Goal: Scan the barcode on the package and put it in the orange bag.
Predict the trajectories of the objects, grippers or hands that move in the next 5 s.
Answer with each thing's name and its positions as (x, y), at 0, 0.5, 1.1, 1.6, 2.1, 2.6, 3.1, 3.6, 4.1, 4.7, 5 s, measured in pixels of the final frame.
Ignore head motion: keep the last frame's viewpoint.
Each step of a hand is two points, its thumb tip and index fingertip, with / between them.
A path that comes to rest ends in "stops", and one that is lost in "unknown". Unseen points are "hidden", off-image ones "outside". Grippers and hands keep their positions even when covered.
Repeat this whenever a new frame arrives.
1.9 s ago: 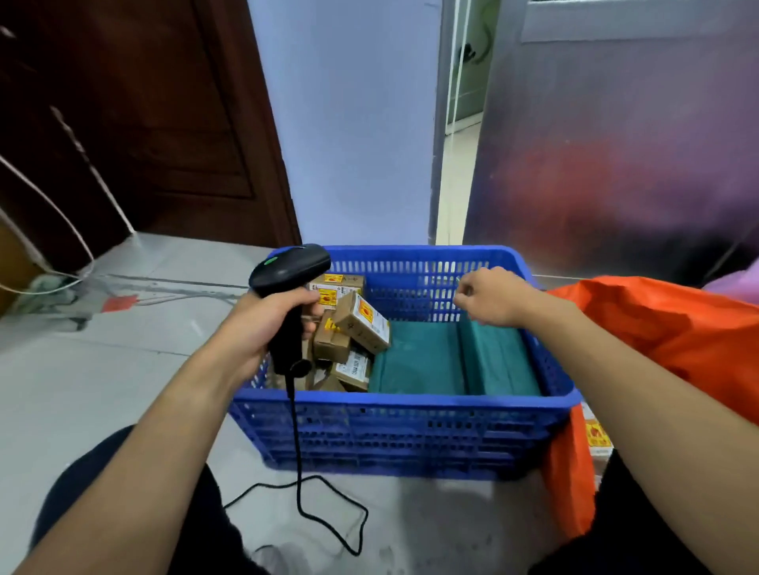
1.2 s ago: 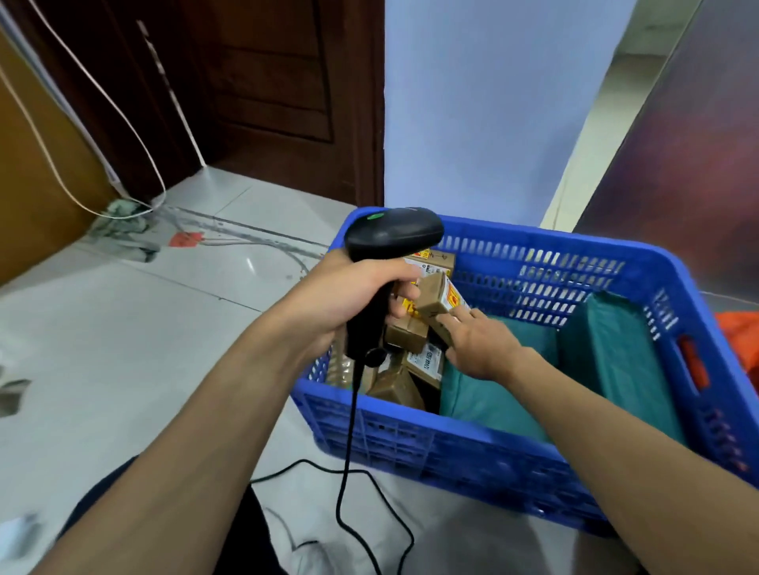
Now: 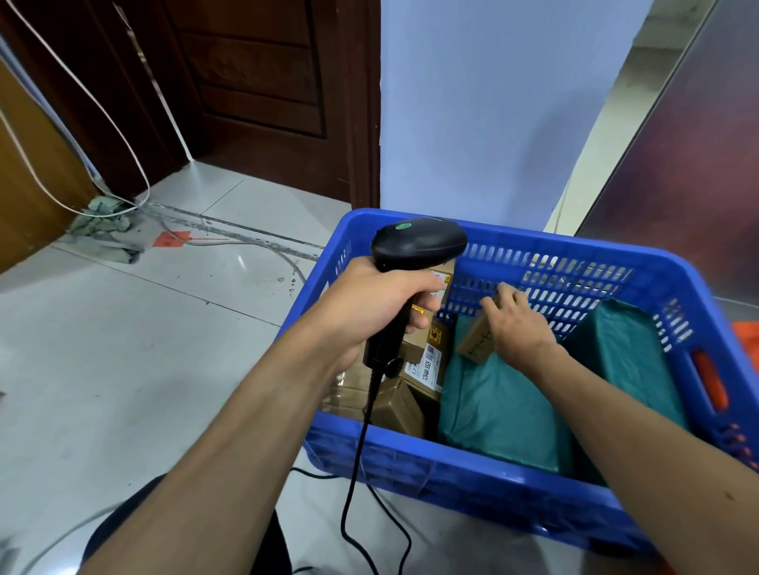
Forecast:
black handheld barcode scanner: (407, 273) (412, 281) (474, 326) (612, 407) (628, 403) (614, 400) (623, 411) (694, 451) (659, 420) (743, 450) outside
small cardboard box with yellow fragile sticker: (479, 337) (510, 301) (722, 344) outside outside outside outside outside outside outside outside
left hand: (438, 283)/(438, 287) (443, 293)/(445, 299) (523, 338)/(517, 341) (717, 436)/(660, 396) (731, 425)/(678, 412) (712, 421)/(677, 395) (708, 424)/(700, 423) outside/(734, 492) outside/(711, 451) outside outside
right hand: (504, 338)/(492, 303) (514, 321)/(549, 314) (685, 348)/(688, 343) outside outside outside outside outside outside outside outside

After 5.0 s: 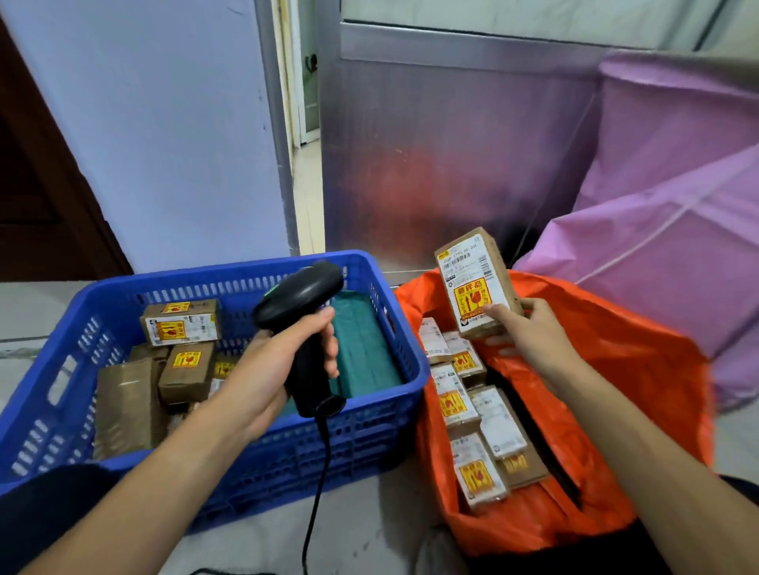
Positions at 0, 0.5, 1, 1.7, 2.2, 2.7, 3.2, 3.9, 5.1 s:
black handheld barcode scanner: (302, 324) (385, 353) (376, 346) (336, 339) (264, 329) (79, 335) outside outside outside
small cardboard box with yellow fragile sticker: (477, 282) (502, 359) (458, 338) (443, 337) (439, 326) stops
left hand: (335, 313)/(335, 331) (409, 342)/(413, 360) (399, 334)/(401, 351) (360, 325)/(364, 343) (289, 311)/(298, 328) (115, 303)/(125, 326) outside outside/(6, 341) outside
right hand: (484, 305)/(503, 303) (515, 362)/(534, 372) (480, 337)/(490, 361) (447, 357)/(452, 351) (435, 345)/(446, 345) (328, 275)/(337, 267) (187, 319)/(196, 323) (118, 383)/(136, 365) (150, 395)/(166, 314)

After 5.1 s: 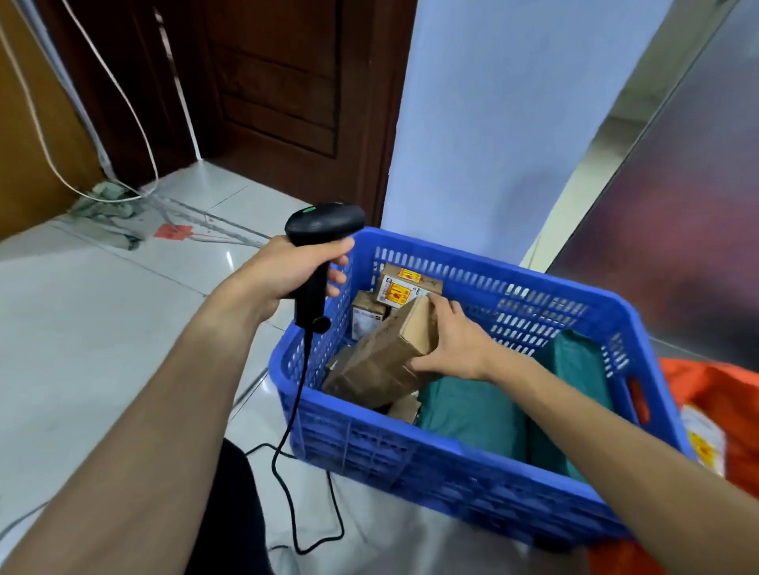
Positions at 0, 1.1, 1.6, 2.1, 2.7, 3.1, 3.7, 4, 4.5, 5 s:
black handheld barcode scanner: (318, 249) (492, 383) (492, 358) (499, 363) (542, 352) (560, 342) (493, 255) (427, 268) (479, 303) (508, 342)
long taped cardboard box: (383, 356) (552, 350) (564, 336) (576, 318) (583, 410) (563, 415) (554, 357) (502, 327) (598, 338) (608, 362)
left hand: (352, 241)/(348, 255) (566, 349)/(536, 369) (552, 337)/(535, 350) (553, 341)/(534, 344) (579, 392)/(559, 392) (602, 442)/(587, 349) (562, 269)/(531, 261) (470, 230)/(475, 264) (522, 315)/(504, 316) (551, 369)/(517, 381)
right hand: (404, 366)/(431, 292) (581, 467)/(590, 387) (622, 453)/(658, 350) (631, 398)/(614, 381) (692, 412)/(722, 333) (647, 443)/(670, 324) (566, 364)/(604, 300) (539, 388)/(549, 327) (620, 372)/(652, 347) (637, 401)/(660, 371)

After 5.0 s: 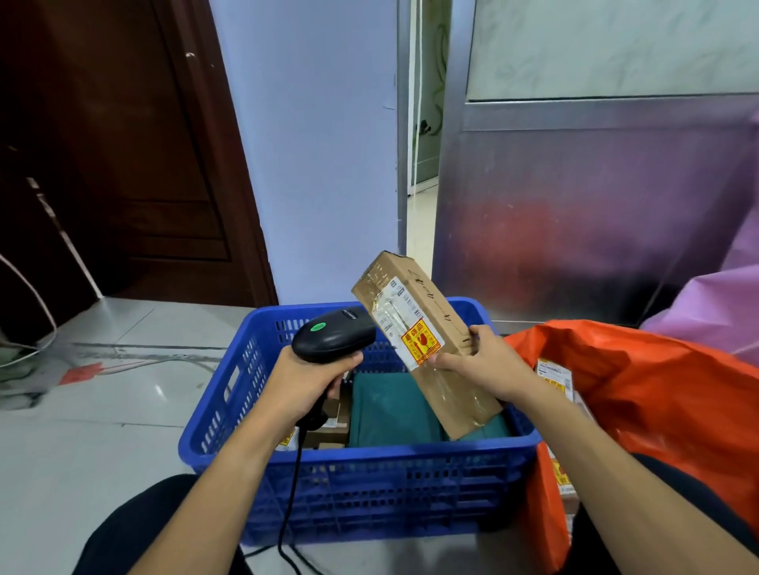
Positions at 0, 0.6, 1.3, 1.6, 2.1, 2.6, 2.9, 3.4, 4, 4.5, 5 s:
black handheld barcode scanner: (328, 350) (328, 351) (362, 354) (434, 364) (525, 405) (571, 412) (587, 417) (584, 424) (498, 372) (381, 342) (299, 340)
long taped cardboard box: (426, 344) (424, 347) (492, 349) (577, 361) (687, 431) (705, 465) (711, 484) (686, 478) (706, 492) hidden hidden
left hand: (361, 358)/(345, 375) (355, 358)/(344, 375) (391, 359)/(383, 366) (458, 376)/(453, 377) (548, 425)/(545, 430) (600, 430)/(596, 435) (616, 434)/(613, 437) (615, 440)/(607, 442) (521, 381)/(520, 383) (403, 345)/(401, 348) (328, 339)/(328, 342)
right hand: (428, 359)/(457, 338) (427, 362)/(455, 338) (494, 364)/(520, 346) (572, 379)/(597, 369) (674, 430)/(732, 433) (693, 462)/(758, 462) (688, 482)/(746, 471) (659, 485)/(695, 467) (600, 385)/(608, 384) (507, 360)/(513, 354) (412, 340)/(420, 338)

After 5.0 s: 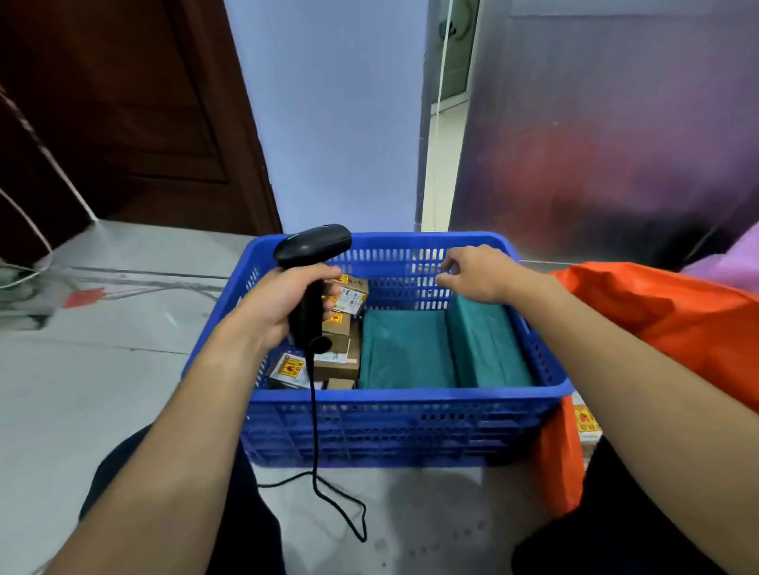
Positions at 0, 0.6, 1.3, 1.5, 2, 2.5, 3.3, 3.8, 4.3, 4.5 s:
black handheld barcode scanner: (310, 273) (233, 259) (252, 266) (252, 265) (244, 262) (272, 258) (377, 298) (347, 273) (346, 279) (349, 283)
small cardboard box with large white label: (340, 384) (340, 384) (340, 390) (333, 393) (331, 351) (394, 274) (437, 323) (408, 271) (445, 273) (440, 274)
left hand: (343, 273)/(343, 276) (262, 257)/(264, 264) (278, 265)/(279, 274) (277, 263)/(278, 272) (271, 266)/(270, 270) (300, 253)/(302, 262) (419, 305)/(404, 302) (385, 258)/(377, 265) (374, 275)/(371, 274) (379, 280)/(378, 275)
right hand: (439, 279)/(446, 276) (368, 318)/(388, 317) (337, 382)/(351, 386) (340, 386)/(354, 390) (339, 334)/(354, 340) (419, 235)/(424, 218) (437, 259)/(435, 263) (407, 274)/(396, 272) (430, 284)/(460, 266) (426, 286)/(459, 266)

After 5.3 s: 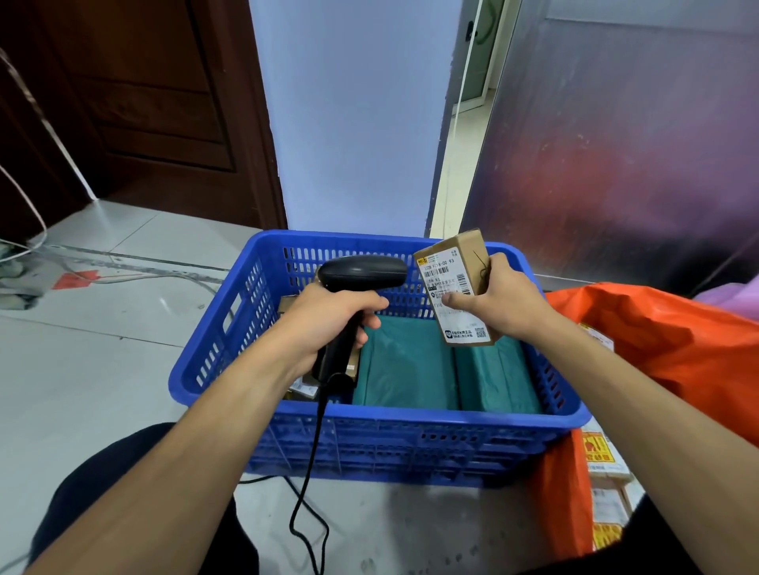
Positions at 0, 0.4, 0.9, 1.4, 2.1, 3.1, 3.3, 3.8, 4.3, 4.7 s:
black handheld barcode scanner: (351, 302) (354, 304) (414, 301) (524, 351) (551, 382) (535, 356) (514, 345) (331, 275) (235, 275) (239, 274)
small cardboard box with large white label: (459, 289) (462, 284) (508, 266) (690, 366) (676, 442) (607, 414) stops
left hand: (385, 303)/(380, 309) (393, 304)/(383, 310) (450, 302)/(446, 303) (558, 357)/(552, 366) (573, 394)/(571, 398) (557, 363)/(558, 366) (533, 350)/(536, 351) (352, 274)/(358, 277) (255, 279)/(257, 281) (261, 273)/(261, 278)
right hand: (441, 297)/(478, 279) (445, 292)/(482, 276) (491, 272)/(535, 253) (682, 368)/(731, 349) (687, 421)/(695, 437) (606, 391)/(624, 381) (567, 357)/(586, 351) (460, 312)/(477, 310) (380, 307)/(390, 294) (371, 318)/(385, 303)

